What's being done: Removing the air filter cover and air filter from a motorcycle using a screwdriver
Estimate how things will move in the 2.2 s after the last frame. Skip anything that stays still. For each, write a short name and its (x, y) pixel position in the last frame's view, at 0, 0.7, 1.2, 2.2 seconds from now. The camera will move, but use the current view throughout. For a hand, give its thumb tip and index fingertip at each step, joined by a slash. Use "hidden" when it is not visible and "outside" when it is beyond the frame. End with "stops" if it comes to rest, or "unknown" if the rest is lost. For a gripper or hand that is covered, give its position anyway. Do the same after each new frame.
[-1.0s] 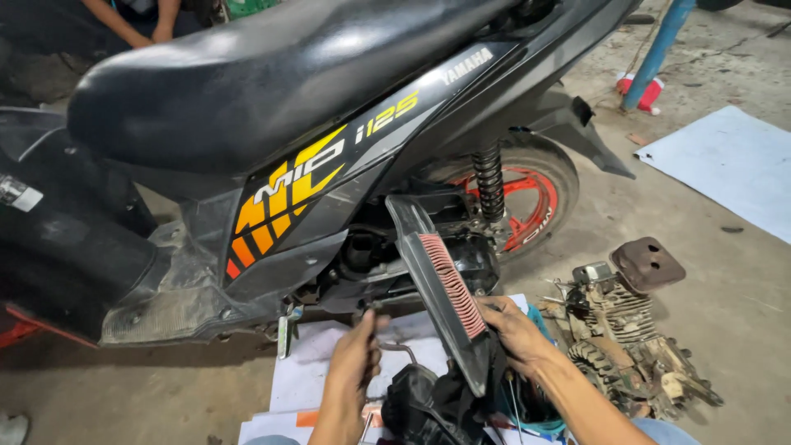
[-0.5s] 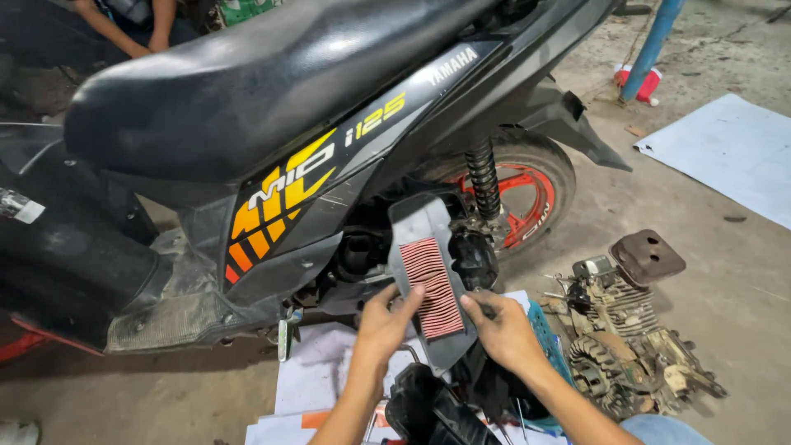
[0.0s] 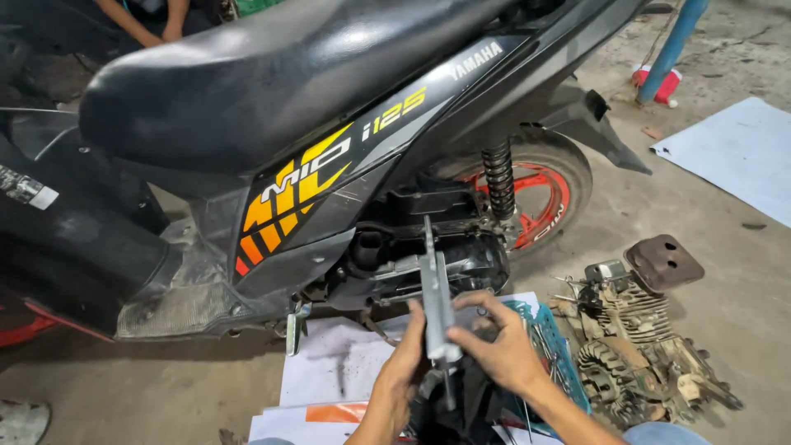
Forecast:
air filter with red pleats and grey frame: (438, 309) (441, 308) (448, 319) (442, 288)
black cloth rag: (476, 391) (485, 319) (498, 323) (482, 353)
left hand: (412, 306)/(443, 320) (457, 332)/(446, 331) (432, 312)/(458, 315) (380, 284)/(404, 311)
right hand: (451, 335)/(453, 309) (502, 296)/(497, 271) (498, 285)/(490, 234) (510, 279)/(517, 241)

